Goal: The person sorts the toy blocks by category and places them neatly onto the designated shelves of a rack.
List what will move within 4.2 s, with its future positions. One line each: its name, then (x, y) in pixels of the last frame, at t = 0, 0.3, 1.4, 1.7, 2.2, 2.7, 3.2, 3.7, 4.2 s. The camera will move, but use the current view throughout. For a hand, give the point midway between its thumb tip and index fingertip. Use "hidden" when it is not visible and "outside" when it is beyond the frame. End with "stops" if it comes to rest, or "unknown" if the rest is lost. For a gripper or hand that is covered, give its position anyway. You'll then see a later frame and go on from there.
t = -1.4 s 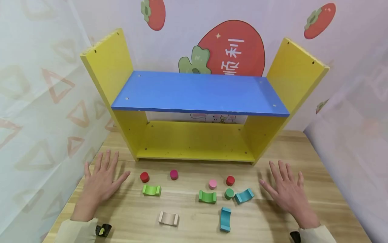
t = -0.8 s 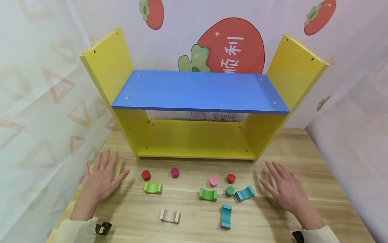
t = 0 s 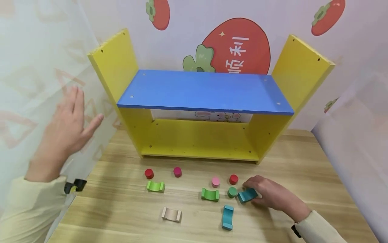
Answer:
teal arch block: (247, 196) (247, 196) (248, 195) (248, 194) (248, 194) (251, 184) (255, 175) (262, 153) (277, 118)
left hand: (89, 101) (80, 68) (108, 54) (109, 55) unknown
right hand: (249, 197) (247, 199) (249, 200) (249, 199) (250, 198) (253, 190) (256, 180) (263, 159) (278, 125)

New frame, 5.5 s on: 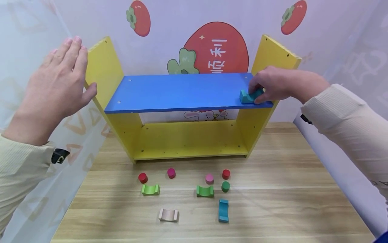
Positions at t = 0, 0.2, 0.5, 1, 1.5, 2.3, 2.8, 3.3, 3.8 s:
right hand: (253, 99) (254, 99) (254, 99) (253, 95) (240, 136) (228, 195) (224, 205) (221, 208) (223, 205)

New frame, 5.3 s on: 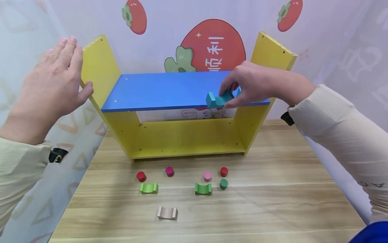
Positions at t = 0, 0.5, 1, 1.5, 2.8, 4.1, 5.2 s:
right hand: (223, 103) (222, 97) (223, 97) (222, 98) (210, 142) (210, 193) (205, 188)

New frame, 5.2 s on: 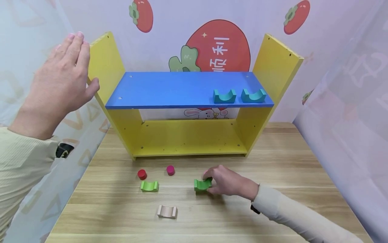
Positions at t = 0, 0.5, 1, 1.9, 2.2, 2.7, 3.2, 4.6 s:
green arch block: (203, 185) (201, 166) (198, 134) (191, 93) (190, 95) stops
right hand: (206, 188) (203, 171) (203, 137) (196, 94) (195, 95) (195, 97) (194, 95) (177, 163)

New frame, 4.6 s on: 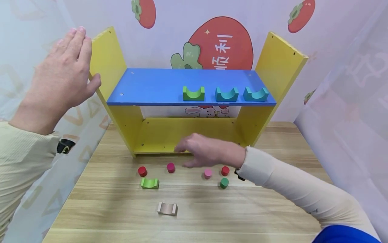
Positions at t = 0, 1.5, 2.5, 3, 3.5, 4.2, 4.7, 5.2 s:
natural wood arch block: (167, 209) (167, 208) (166, 183) (163, 143) (157, 102) (160, 92) stops
right hand: (178, 161) (174, 214) (172, 187) (169, 146) (164, 106) (166, 95) stops

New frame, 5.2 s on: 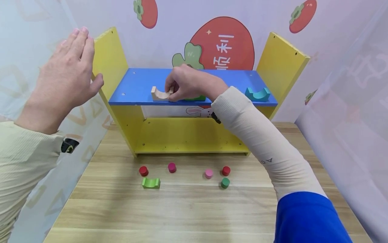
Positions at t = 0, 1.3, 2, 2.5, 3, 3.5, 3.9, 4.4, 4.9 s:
lime green arch block: (151, 183) (151, 183) (151, 183) (151, 182) (152, 181) (149, 166) (140, 146) (128, 106) (128, 86)
right hand: (167, 97) (156, 161) (155, 185) (156, 187) (156, 185) (153, 169) (146, 149) (137, 111) (135, 90)

